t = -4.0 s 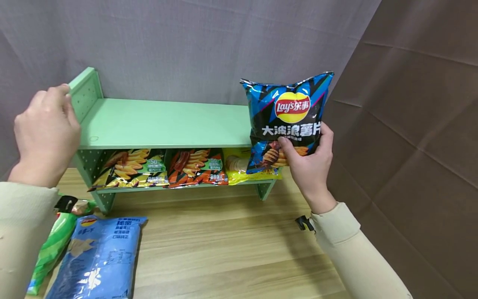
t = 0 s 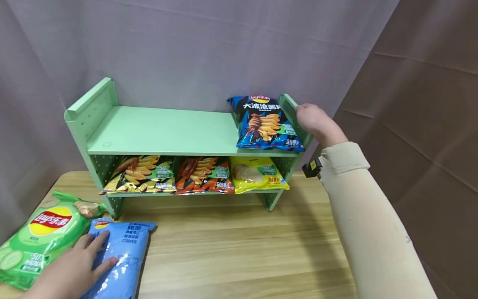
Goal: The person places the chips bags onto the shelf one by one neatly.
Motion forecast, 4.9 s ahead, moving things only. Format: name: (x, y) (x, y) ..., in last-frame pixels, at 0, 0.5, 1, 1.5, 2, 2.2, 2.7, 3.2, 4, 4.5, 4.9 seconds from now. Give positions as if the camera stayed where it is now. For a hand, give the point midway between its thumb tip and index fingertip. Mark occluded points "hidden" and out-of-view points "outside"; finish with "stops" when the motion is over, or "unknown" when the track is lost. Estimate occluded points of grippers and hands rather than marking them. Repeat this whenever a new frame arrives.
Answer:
light blue lime Lay's chips bag: (114, 262) (118, 261) (120, 262) (120, 261) (129, 259) (135, 259) (138, 252) (141, 240) (150, 251) (152, 261) (153, 261)
left hand: (126, 247) (123, 242) (115, 247) (114, 250) (129, 245) (139, 244) (156, 240) (164, 232) (176, 262) (170, 245) (159, 235)

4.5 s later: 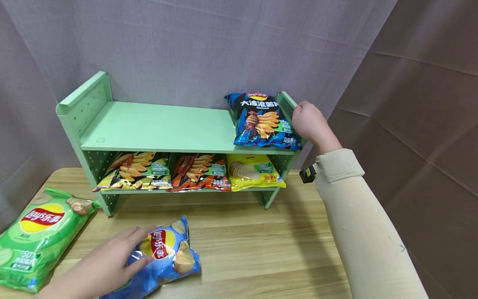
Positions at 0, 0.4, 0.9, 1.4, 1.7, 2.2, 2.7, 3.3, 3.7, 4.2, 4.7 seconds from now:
light blue lime Lay's chips bag: (147, 259) (148, 259) (147, 260) (145, 259) (146, 260) (149, 261) (157, 260) (168, 249) (171, 222) (159, 155) (152, 109)
left hand: (166, 243) (155, 233) (153, 241) (145, 251) (146, 254) (151, 251) (162, 252) (170, 241) (168, 215) (155, 159) (146, 113)

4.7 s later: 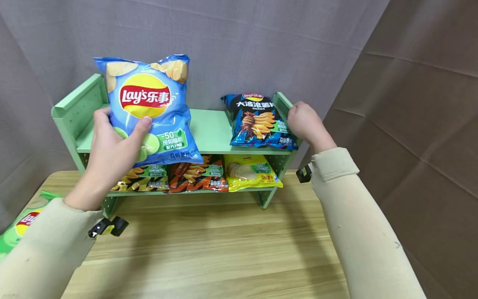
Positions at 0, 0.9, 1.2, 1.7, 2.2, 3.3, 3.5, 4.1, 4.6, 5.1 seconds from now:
light blue lime Lay's chips bag: (148, 110) (171, 127) (173, 129) (175, 126) (194, 118) stops
left hand: (142, 115) (171, 126) (178, 141) (177, 142) (199, 131) (189, 142) (182, 154) (141, 198) (99, 215) (78, 220)

